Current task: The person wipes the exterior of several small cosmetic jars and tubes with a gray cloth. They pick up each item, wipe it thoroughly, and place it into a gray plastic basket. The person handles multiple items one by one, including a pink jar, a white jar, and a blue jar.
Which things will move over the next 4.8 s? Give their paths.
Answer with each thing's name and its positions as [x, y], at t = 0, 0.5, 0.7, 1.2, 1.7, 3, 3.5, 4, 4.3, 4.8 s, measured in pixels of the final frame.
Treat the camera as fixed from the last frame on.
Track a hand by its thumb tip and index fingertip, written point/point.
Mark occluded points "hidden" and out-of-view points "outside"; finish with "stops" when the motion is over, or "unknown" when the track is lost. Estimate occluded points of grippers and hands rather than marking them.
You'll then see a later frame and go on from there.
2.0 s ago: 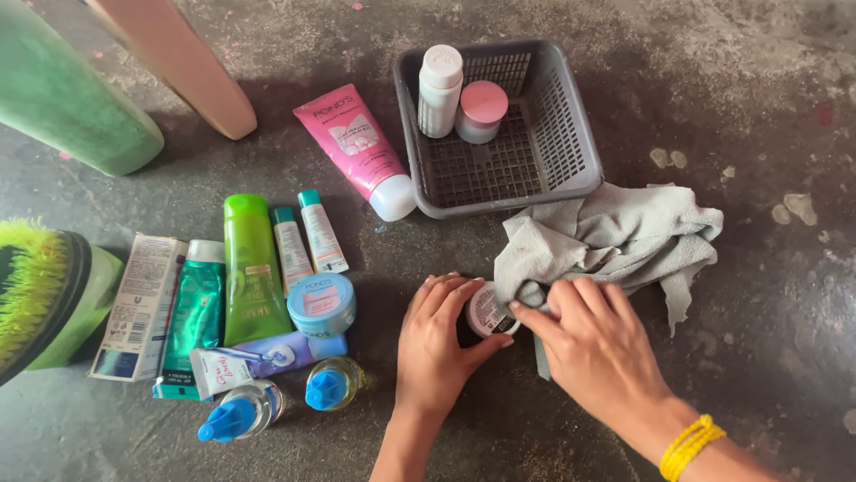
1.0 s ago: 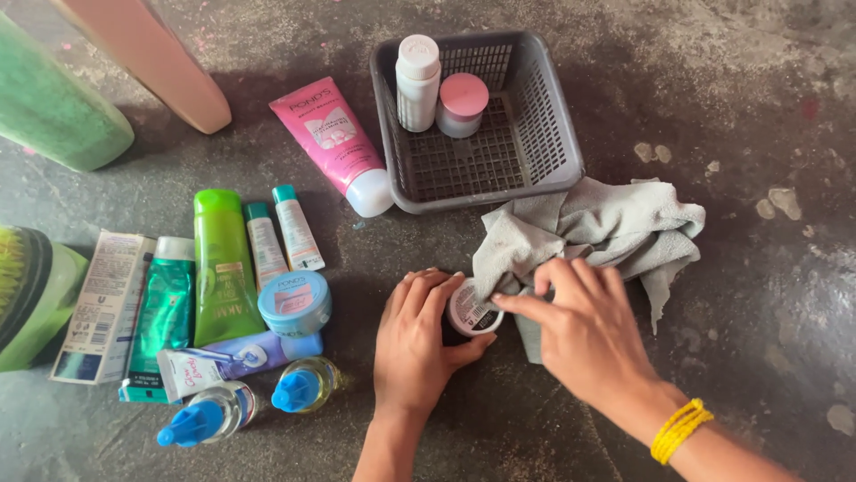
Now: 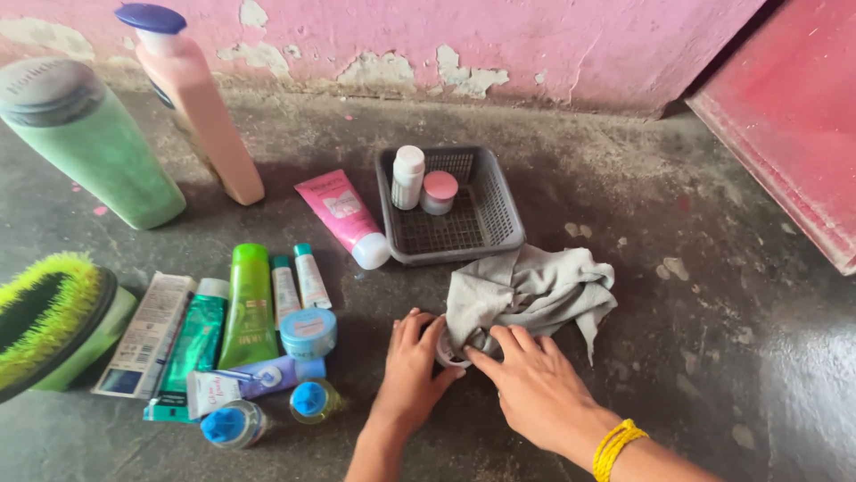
right hand: [506, 392]/[467, 347] [511, 378]/[469, 337] [515, 392]/[470, 342] [513, 389]/[473, 342] [510, 399]/[462, 361] [517, 383]/[459, 358] [518, 373]/[469, 360] [507, 394]/[452, 361] [507, 363]/[463, 329] [500, 378]/[450, 349]

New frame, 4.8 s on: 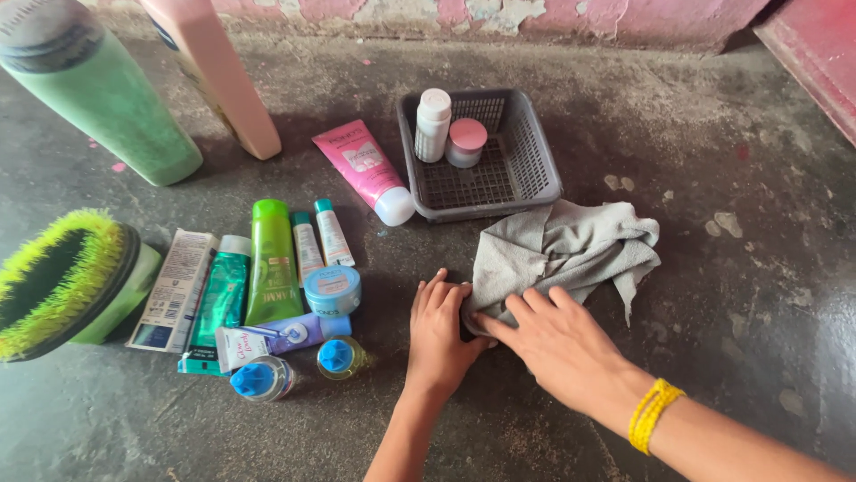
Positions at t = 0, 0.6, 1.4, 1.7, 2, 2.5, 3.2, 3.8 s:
gray cloth: [564, 252] [567, 257] [564, 252] [565, 257] [565, 256] [566, 256] [566, 251] [592, 245]
right hand: [532, 342]/[479, 310] [552, 367]/[503, 325] [519, 343]/[481, 305] [559, 345]/[508, 310] [525, 361]/[482, 324] [542, 352]/[509, 306] [525, 348]/[486, 317] [580, 307]/[585, 302]

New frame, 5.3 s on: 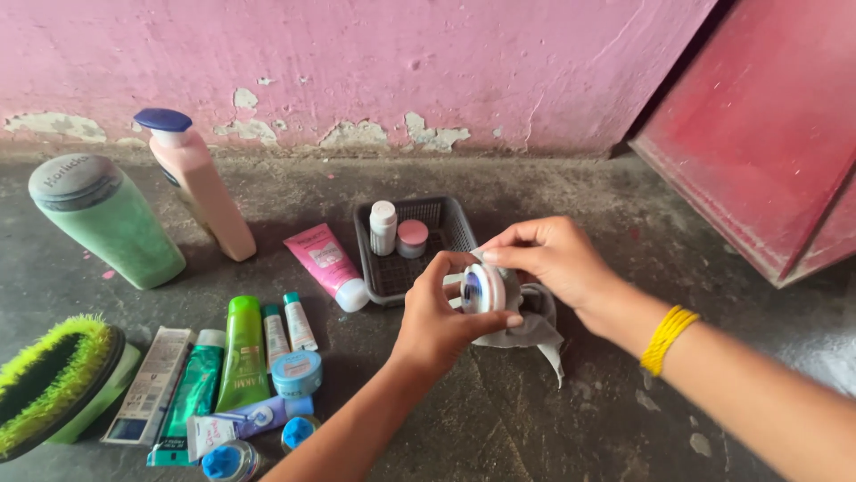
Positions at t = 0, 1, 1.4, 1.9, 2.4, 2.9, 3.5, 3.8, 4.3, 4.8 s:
small white Vaseline jar: [481, 289] [448, 291] [451, 296] [459, 338] [450, 344] [427, 349] [425, 360] [426, 344] [439, 348] [408, 348]
gray cloth: [527, 321] [476, 328] [484, 335] [574, 293] [488, 331] [508, 330] [508, 334] [476, 359] [492, 338] [496, 329]
left hand: [516, 322]/[478, 268] [447, 284]/[446, 279] [429, 274]/[468, 302] [462, 343]/[450, 315] [472, 377]/[450, 317] [433, 382]/[425, 326] [428, 389]/[418, 338] [420, 322]/[435, 341] [416, 306]/[454, 363] [391, 304]/[430, 351]
right hand: [492, 256]/[484, 259] [465, 273]/[454, 271] [481, 325]/[474, 314] [666, 232]/[663, 226] [464, 341]/[461, 331] [437, 342]/[438, 332] [437, 333]/[438, 331] [484, 322]/[479, 322] [460, 338]/[453, 323] [423, 378]/[408, 325]

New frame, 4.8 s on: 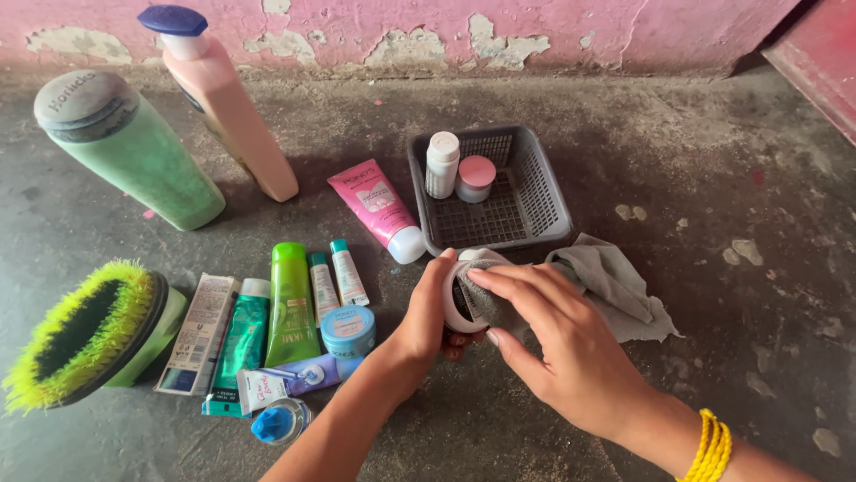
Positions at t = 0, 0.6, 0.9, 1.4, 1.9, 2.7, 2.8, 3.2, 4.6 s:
small white Vaseline jar: [467, 296] [472, 290] [446, 273] [436, 276] [445, 275] [442, 280] [442, 281] [444, 280] [439, 290]
gray cloth: [588, 284] [632, 287] [588, 291] [578, 286] [569, 297] [576, 295] [574, 295] [561, 303] [561, 291]
left hand: [447, 246]/[492, 300] [440, 249]/[494, 303] [405, 245]/[464, 269] [400, 244]/[454, 284] [417, 247]/[458, 271] [410, 248]/[449, 274] [413, 247]/[450, 280] [417, 253]/[450, 276] [457, 307]/[415, 273]
right hand: [491, 336]/[473, 275] [544, 318]/[482, 261] [551, 328]/[476, 271] [516, 345]/[463, 267] [516, 376]/[469, 294] [524, 353]/[475, 276] [523, 355]/[473, 275] [492, 380]/[460, 318] [525, 317]/[509, 282]

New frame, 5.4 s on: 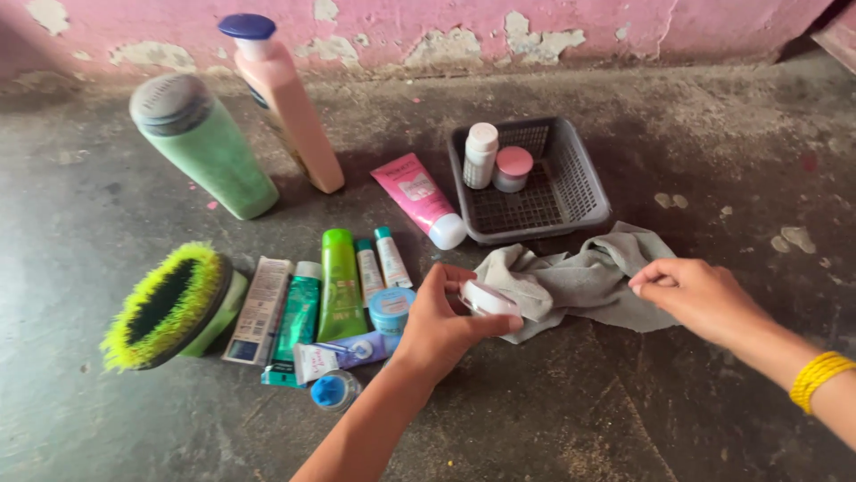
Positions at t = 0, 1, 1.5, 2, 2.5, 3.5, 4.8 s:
small white Vaseline jar: [488, 301] [489, 292] [488, 282] [522, 256] [556, 252] [559, 262] [579, 257]
gray cloth: [578, 281] [590, 278] [689, 251] [582, 286] [596, 289] [638, 278] [624, 292]
left hand: [514, 325]/[475, 281] [515, 303]/[479, 279] [508, 317]/[485, 255] [545, 287]/[506, 235] [575, 251]/[544, 234] [513, 228]/[580, 264] [543, 211]/[585, 270]
right hand: [641, 288]/[639, 286] [735, 257]/[747, 245] [721, 215]/[727, 212] [573, 262]/[558, 262] [598, 244]/[578, 239] [665, 223]/[663, 215] [655, 303]/[621, 239]

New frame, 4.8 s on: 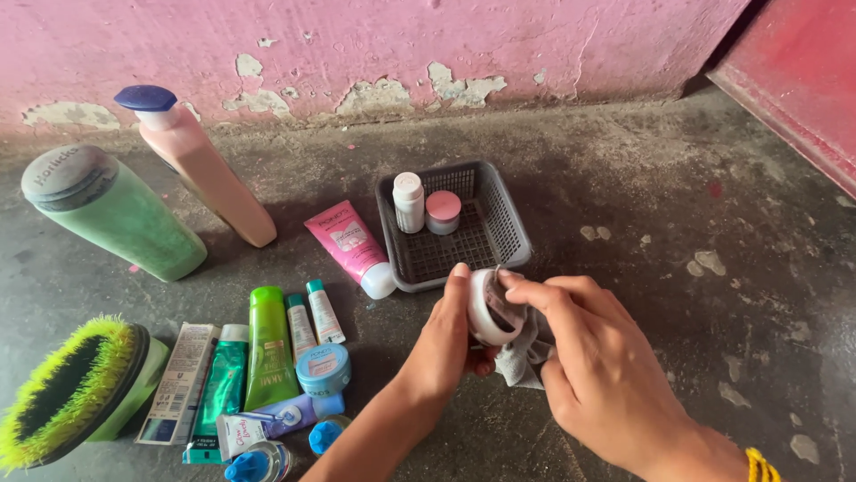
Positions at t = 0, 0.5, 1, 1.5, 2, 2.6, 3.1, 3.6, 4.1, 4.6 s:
small white Vaseline jar: [492, 307] [467, 303] [493, 259] [509, 281] [524, 328] [504, 308] [517, 317] [529, 245] [487, 240] [440, 267]
gray cloth: [524, 345] [512, 342] [522, 342] [528, 351] [548, 364] [607, 277] [572, 297] stops
left hand: [454, 264]/[500, 318] [427, 265]/[484, 314] [462, 226]/[505, 247] [536, 314]/[500, 246] [523, 383]/[545, 302] [534, 340]/[505, 271] [547, 349]/[511, 270] [445, 312]/[429, 280] [443, 312]/[431, 278] [438, 319]/[432, 278]
right hand: [559, 351]/[519, 292] [539, 337]/[500, 304] [554, 330]/[540, 280] [582, 313]/[574, 296] [570, 293]/[580, 284] [793, 123]/[840, 123] [516, 301]/[506, 275] [545, 243]/[538, 232] [492, 246]/[492, 224] [461, 267]/[449, 241]

